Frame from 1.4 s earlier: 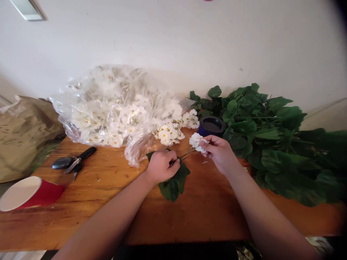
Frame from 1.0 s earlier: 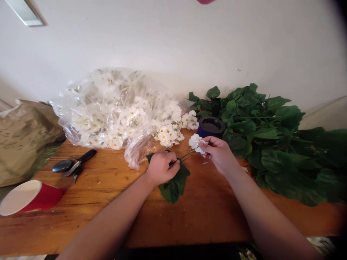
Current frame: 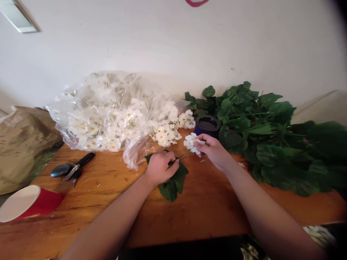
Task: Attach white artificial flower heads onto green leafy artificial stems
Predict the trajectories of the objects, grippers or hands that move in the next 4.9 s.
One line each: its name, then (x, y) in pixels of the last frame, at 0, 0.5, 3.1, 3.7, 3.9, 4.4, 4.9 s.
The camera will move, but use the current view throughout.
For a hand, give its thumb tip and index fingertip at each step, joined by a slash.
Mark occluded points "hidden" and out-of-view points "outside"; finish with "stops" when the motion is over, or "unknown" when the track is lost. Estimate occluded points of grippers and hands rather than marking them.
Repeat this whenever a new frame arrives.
green leafy artificial stem: (172, 177) (171, 176) (172, 158) (172, 164) (174, 166) stops
right hand: (193, 143)/(196, 143) (186, 151)/(187, 139) (185, 151)/(188, 154) (177, 155)/(181, 158) stops

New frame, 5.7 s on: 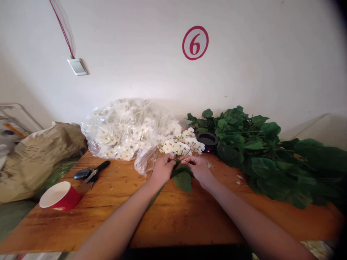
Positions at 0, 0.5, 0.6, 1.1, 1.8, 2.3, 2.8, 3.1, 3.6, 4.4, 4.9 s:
green leafy artificial stem: (179, 172) (180, 171) (180, 173) (178, 176) (178, 176) (177, 176) (175, 184) stops
left hand: (174, 161)/(175, 164) (180, 159)/(177, 163) (185, 166)/(179, 163) (180, 167)/(179, 165) (179, 166)/(177, 164) (176, 168)/(177, 165) (179, 173)/(179, 174) (181, 178)/(181, 176) stops
right hand: (181, 162)/(182, 165) (181, 162)/(181, 163) (181, 162)/(182, 165) (180, 163)/(181, 163) (180, 164)/(179, 167) (178, 182)/(182, 177) unknown

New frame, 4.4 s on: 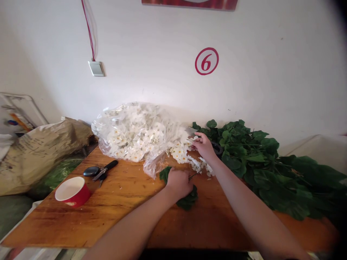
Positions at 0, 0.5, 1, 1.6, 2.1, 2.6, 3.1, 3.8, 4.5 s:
white artificial flower cluster: (191, 142) (189, 144) (194, 149) (183, 156) (186, 158) (187, 162) (189, 164) (189, 166) (215, 141)
left hand: (189, 181)/(186, 180) (190, 181)/(186, 180) (191, 177)/(186, 177) (192, 167)/(193, 166) (193, 166)/(194, 163) (192, 168)/(192, 166) (186, 172)/(188, 171) (185, 169)/(183, 172) (188, 173)/(185, 175)
right hand: (194, 143)/(194, 134) (192, 142)/(192, 141) (199, 146)/(200, 150) (191, 159)/(194, 163) (191, 160)/(191, 156) (191, 158)/(191, 161) (185, 176)/(187, 152) (190, 164)/(189, 167) (213, 138)/(214, 138)

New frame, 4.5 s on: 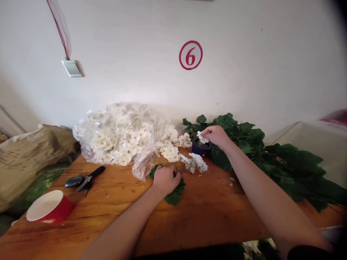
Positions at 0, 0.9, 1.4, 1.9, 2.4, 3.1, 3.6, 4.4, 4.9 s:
white artificial flower cluster: (203, 137) (192, 139) (192, 140) (196, 141) (194, 140) (199, 141) (201, 145) (202, 135) (195, 134)
right hand: (201, 135)/(202, 135) (189, 137)/(191, 137) (190, 137)/(190, 138) (193, 139)/(194, 140) (191, 137)/(192, 138) (198, 138)/(197, 139) (198, 142)/(199, 143) (201, 132)/(202, 132) (194, 131)/(195, 131)

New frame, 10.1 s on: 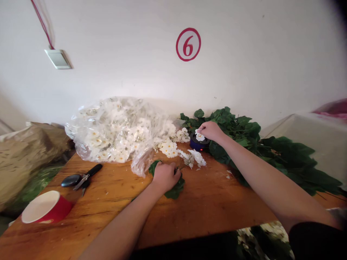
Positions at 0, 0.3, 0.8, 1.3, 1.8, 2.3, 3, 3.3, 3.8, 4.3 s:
white artificial flower cluster: (200, 135) (198, 133) (193, 132) (199, 135) (202, 131) (198, 140) (191, 156) stops

